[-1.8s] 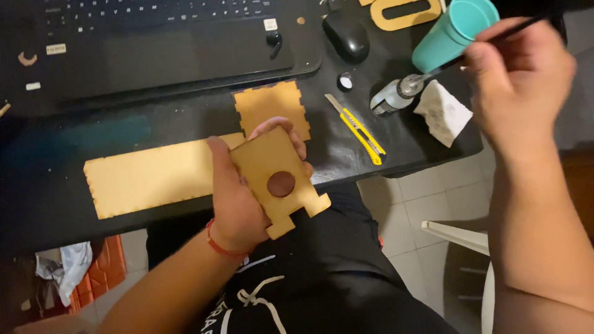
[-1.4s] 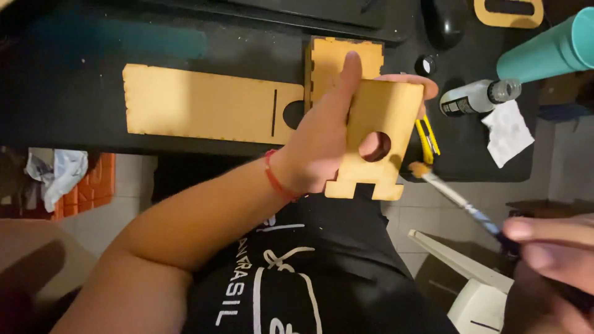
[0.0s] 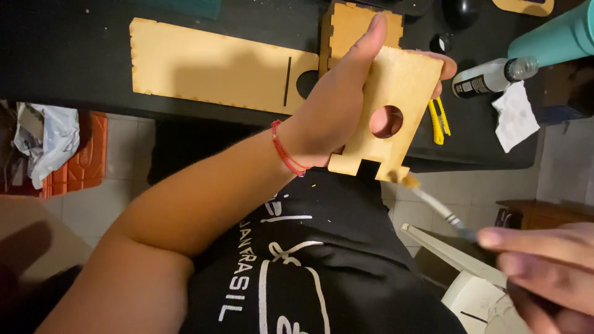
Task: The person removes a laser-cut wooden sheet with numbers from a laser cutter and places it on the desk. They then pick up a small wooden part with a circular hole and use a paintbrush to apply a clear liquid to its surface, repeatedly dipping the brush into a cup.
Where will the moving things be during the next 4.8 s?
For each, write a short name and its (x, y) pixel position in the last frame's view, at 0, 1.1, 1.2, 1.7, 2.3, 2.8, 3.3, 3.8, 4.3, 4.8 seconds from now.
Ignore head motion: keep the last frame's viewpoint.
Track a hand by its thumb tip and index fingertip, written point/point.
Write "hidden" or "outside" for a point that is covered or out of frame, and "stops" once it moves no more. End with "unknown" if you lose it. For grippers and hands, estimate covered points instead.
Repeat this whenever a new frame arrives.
small wooden piece with a round hole: (390, 113) (401, 126) (405, 130) (394, 128) (390, 132) (390, 139) (394, 134) (386, 131) (394, 130) (392, 147)
black-handled paintbrush: (487, 246) (485, 272) (477, 239) (439, 258) (455, 234) (474, 216) (434, 247) (420, 249) (421, 240) (449, 225)
left hand: (381, 9)/(450, 88) (403, 20)/(469, 99) (407, 26)/(473, 102) (392, 29)/(458, 99) (383, 33)/(454, 102) (389, 42)/(463, 113) (384, 29)/(466, 100) (378, 26)/(457, 101) (381, 23)/(461, 90) (384, 41)/(467, 111)
right hand: (514, 279)/(478, 233) (512, 318)/(506, 275) (532, 278)/(487, 232) (463, 299)/(448, 260) (495, 284)/(472, 227) (514, 252)/(460, 194) (452, 284)/(441, 249) (441, 291)/(432, 251) (445, 289)/(428, 246) (485, 269)/(456, 212)

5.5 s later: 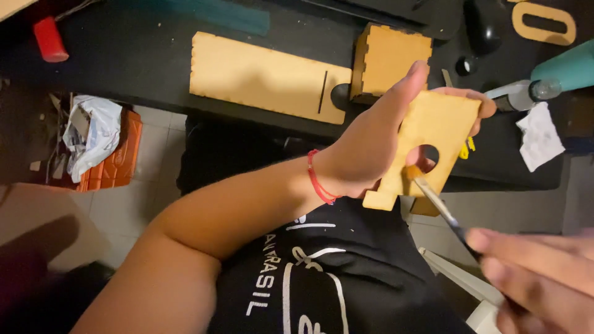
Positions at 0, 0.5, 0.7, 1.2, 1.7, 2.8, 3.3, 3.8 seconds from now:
small wooden piece with a round hole: (427, 150) (426, 144) (425, 143) (419, 134) (423, 140) (421, 149) (423, 156) (416, 143)
black-handled paintbrush: (476, 252) (469, 244) (470, 234) (456, 264) (492, 251) (531, 219) (498, 245) (482, 276)
left hand: (421, 57)/(492, 113) (416, 50)/(488, 108) (412, 50)/(488, 109) (402, 38)/(472, 110) (411, 43)/(480, 113) (415, 53)/(489, 121) (423, 58)/(490, 127) (411, 50)/(481, 117)
right hand: (493, 298)/(476, 262) (511, 279)/(474, 241) (499, 269)/(468, 233) (491, 300)/(475, 258) (522, 288)/(489, 240) (573, 261)/(525, 210) (545, 298)/(518, 240) (529, 324)/(510, 275)

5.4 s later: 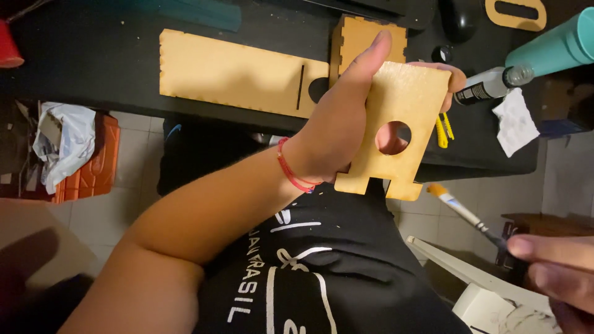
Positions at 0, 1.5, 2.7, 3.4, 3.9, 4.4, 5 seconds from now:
small wooden piece with a round hole: (396, 129) (389, 114) (341, 106) (342, 100) (345, 98) (351, 102) (373, 109)
black-handled paintbrush: (515, 252) outside (578, 66) (568, 67) outside outside outside
left hand: (390, 27)/(450, 106) (348, 36)/(408, 69) (292, 39)/(357, 54) (294, 29)/(360, 51) (300, 26)/(364, 49) (308, 29)/(373, 55) (353, 54)/(392, 63)
right hand: (540, 279)/(507, 241) outside (566, 57)/(570, 68) (556, 57)/(563, 74) outside outside outside

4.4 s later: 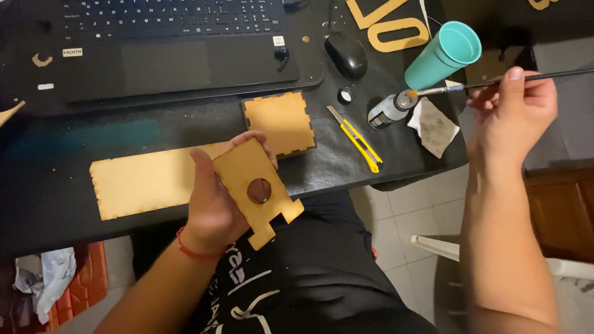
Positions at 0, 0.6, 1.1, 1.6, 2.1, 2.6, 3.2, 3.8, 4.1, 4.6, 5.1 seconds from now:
small wooden piece with a round hole: (255, 186) (284, 177) (299, 172) (297, 175) (304, 178) (302, 177) (296, 184) (292, 176) (293, 176) (291, 176) (287, 174)
black-handled paintbrush: (501, 82) (491, 112) (419, 232) (380, 264) (384, 225) (406, 203) (416, 195) (379, 228) (399, 196) (401, 210) (385, 223)
left hand: (191, 148)/(264, 139) (248, 142)/(288, 134) (238, 127)/(323, 118) (239, 125)/(321, 119) (249, 118)/(326, 123) (247, 114)/(323, 122) (240, 122)/(321, 127) (236, 114)/(313, 122) (235, 114)/(311, 121) (230, 114)/(308, 118) (222, 114)/(304, 117)
right hand: (518, 70)/(514, 82) (517, 102)/(501, 107) (478, 279)/(453, 238) (388, 280)/(401, 268) (417, 254)/(417, 229) (428, 192)/(413, 202) (436, 181)/(416, 187) (415, 232)/(412, 214) (445, 197)/(419, 195) (433, 196)/(406, 210) (436, 245)/(423, 218)

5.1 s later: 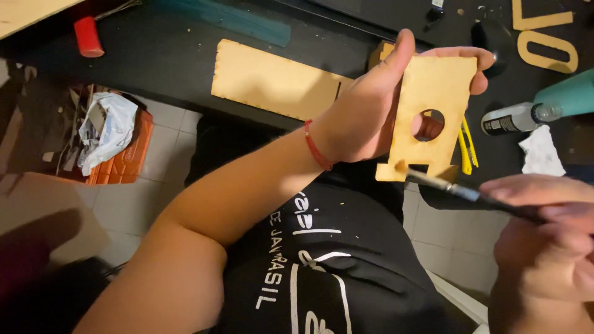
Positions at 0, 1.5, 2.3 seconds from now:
black-handled paintbrush: (506, 207) (490, 233) (498, 225)
right hand: (575, 243)/(553, 218) (541, 255)/(489, 231) (563, 237)/(506, 223)

